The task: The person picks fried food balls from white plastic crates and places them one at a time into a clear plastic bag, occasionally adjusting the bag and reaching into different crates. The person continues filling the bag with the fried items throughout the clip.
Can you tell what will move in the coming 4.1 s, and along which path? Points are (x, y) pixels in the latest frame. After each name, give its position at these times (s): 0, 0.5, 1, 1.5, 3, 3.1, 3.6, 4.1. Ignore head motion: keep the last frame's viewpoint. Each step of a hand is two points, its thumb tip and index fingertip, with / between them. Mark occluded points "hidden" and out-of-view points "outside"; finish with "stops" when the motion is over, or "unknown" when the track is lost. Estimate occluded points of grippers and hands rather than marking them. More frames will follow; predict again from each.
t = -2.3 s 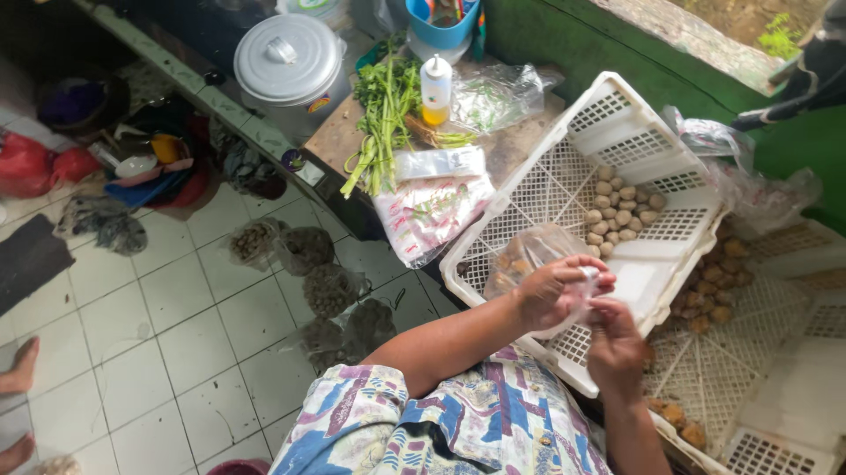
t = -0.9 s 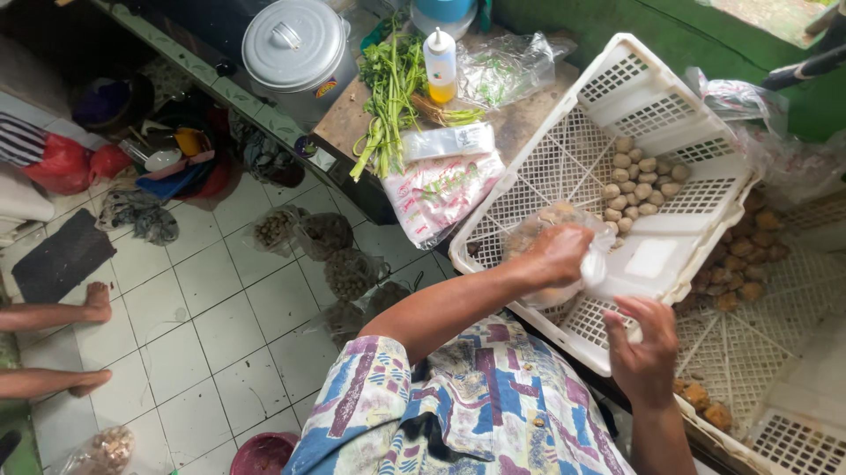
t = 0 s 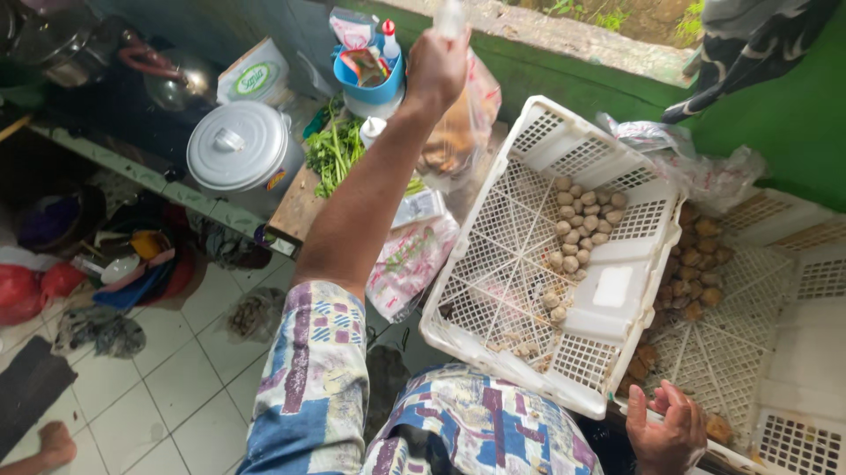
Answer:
filled clear plastic bag of fried balls: (456, 132) (449, 152) (449, 152) (449, 152) (442, 147) (441, 155) stops
left hand: (479, 10)/(467, 43) (409, 141)/(398, 117) (426, 302)/(431, 279) (420, 277)/(407, 258) (427, 270)/(427, 246) (428, 269)/(426, 247) (428, 260)/(421, 234) (431, 281)/(429, 254)
right hand: (634, 384)/(663, 382) (636, 387)/(660, 387) (644, 390)/(655, 391) (647, 384)/(658, 385) (427, 140)/(422, 132) (434, 185)/(435, 171) (639, 354)/(650, 350) (637, 376)/(645, 377)

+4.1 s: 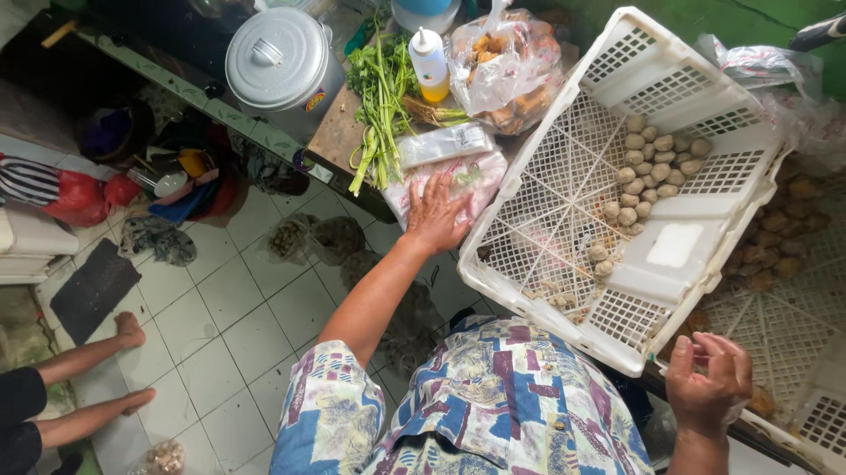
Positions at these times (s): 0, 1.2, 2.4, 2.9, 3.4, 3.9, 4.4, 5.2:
clear plastic bag with red print: hidden hidden (423, 207) (545, 282) (585, 377) outside outside (584, 277)
left hand: (472, 220)/(473, 191) (459, 232)/(460, 212) (432, 175)/(431, 181) (577, 344)/(581, 327) (617, 447)/(642, 409) (569, 395)/(613, 413) outside/(553, 472) (564, 315)/(576, 303)
right hand: (685, 340)/(694, 343) (697, 343)/(704, 344) (767, 411)/(756, 397) (657, 379)/(649, 360) (616, 421)/(631, 384) outside outside (652, 216)/(664, 199)

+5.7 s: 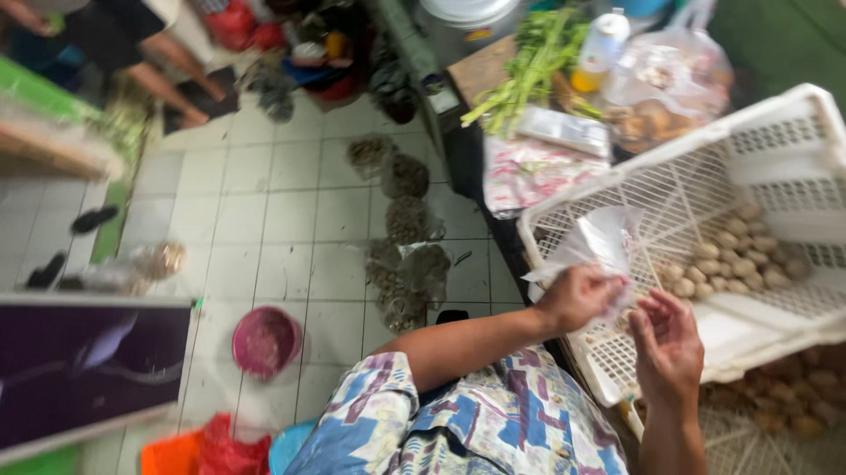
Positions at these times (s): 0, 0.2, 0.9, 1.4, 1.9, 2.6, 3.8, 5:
clear plastic bag with red print: (591, 257) (603, 266) (635, 301) (643, 334) (607, 291) (642, 301) (632, 317) (634, 321)
golden fried ball: hidden hidden hidden hidden hidden hidden (598, 306) (629, 334)
left hand: (618, 286)/(622, 290) (646, 294)/(623, 305) (645, 309)/(626, 300) (629, 277)/(689, 272) (603, 255)/(606, 257) (609, 293)/(611, 263) (603, 291)/(619, 274) (607, 293)/(618, 275)
right hand: (637, 312)/(654, 291) (624, 315)/(631, 305) (696, 338)/(691, 331) (734, 352)/(727, 354) (571, 325)/(577, 334) (698, 386)/(713, 377) (753, 387)/(744, 388) (668, 429)/(695, 416)

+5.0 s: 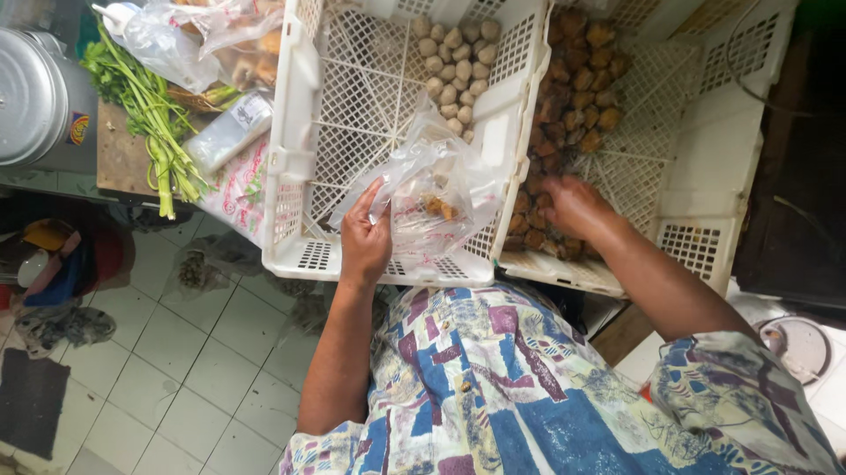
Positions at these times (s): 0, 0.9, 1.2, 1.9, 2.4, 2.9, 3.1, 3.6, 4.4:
left hand: (391, 203)/(384, 179) (394, 205)/(389, 178) (397, 203)/(394, 177) (393, 198)/(388, 173) (387, 205)/(382, 178) (393, 199)/(386, 174) (389, 201)/(384, 178) (373, 216)/(364, 191) (429, 196)/(424, 163)
right hand: (540, 215)/(544, 186) (537, 182)/(543, 174) (528, 228)/(531, 196) (541, 163)/(548, 154) (552, 201)/(542, 181) (511, 215)/(505, 187) (531, 189)/(532, 179) (523, 232)/(517, 217) (536, 235)/(523, 213)

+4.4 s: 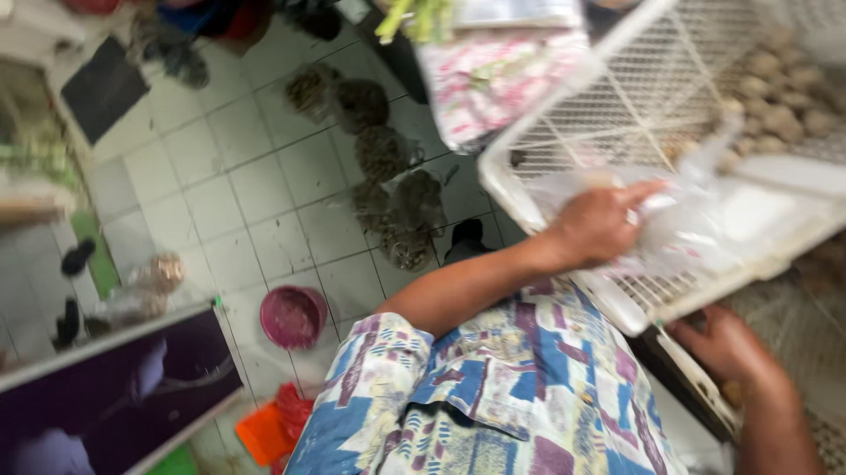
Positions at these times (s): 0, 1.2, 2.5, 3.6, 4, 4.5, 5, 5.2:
clear plastic bag with red print: (661, 218) (648, 212) (638, 216) (639, 216) (631, 215) (638, 224) (645, 227) (653, 225)
golden fried ball: hidden hidden hidden (755, 386) (793, 377) hidden hidden hidden
golden fried ball: hidden hidden hidden hidden hidden (747, 402) (739, 397) (739, 385)
left hand: (644, 216)/(668, 182) (617, 195)/(636, 162) (628, 198)/(647, 169) (591, 201)/(598, 172) (582, 208)/(583, 173) (598, 211)/(601, 171) (610, 214)/(617, 175) (613, 212)/(627, 175)
right hand: (676, 316)/(679, 288) (617, 212)/(630, 197) (647, 213)/(647, 207) (718, 386)/(725, 354) (719, 371)/(736, 363) (750, 350)/(770, 341) (720, 389)/(721, 391) (707, 387)/(716, 387)

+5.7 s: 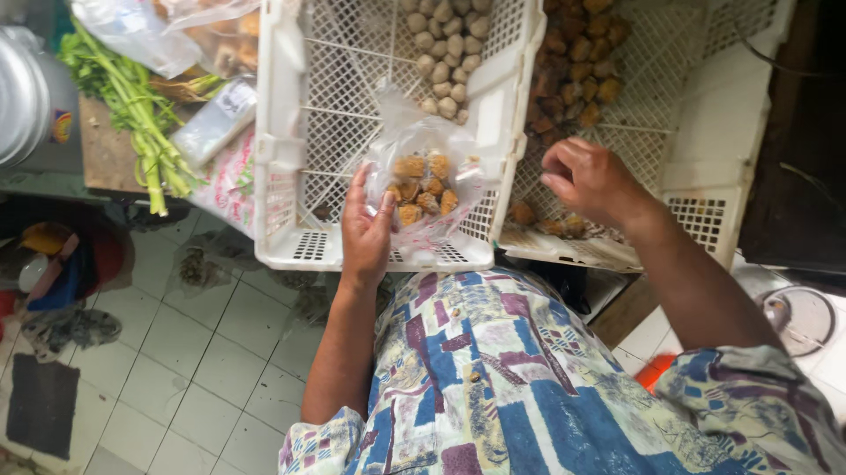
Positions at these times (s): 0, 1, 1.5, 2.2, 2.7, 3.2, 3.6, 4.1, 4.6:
clear plastic bag with red print: (426, 178) (409, 178) (410, 178) (408, 180) (408, 183) (404, 182) (412, 176) (403, 178) (408, 183)
golden fried ball: (524, 212) (524, 212) (567, 196) hidden hidden hidden hidden hidden hidden
golden fried ball: (574, 226) (574, 226) (574, 226) (561, 226) (455, 182) hidden hidden hidden hidden
golden fried ball: hidden hidden hidden hidden hidden (530, 121) (487, 157) hidden hidden
left hand: (394, 196)/(370, 162) (368, 200)/(350, 169) (348, 189)/(358, 178) (358, 197)/(354, 163) (365, 208)/(344, 159) (355, 203)/(335, 159) (352, 190)/(353, 162) (344, 178)/(351, 148) (335, 185)/(347, 159)
right hand: (543, 186)/(545, 174) (535, 200)/(529, 187) (555, 208)/(557, 199) (558, 237)/(550, 231) (498, 187)/(493, 167) (522, 122)/(519, 98) (494, 170)/(481, 145) (452, 212)/(444, 202) (530, 85)/(541, 79)

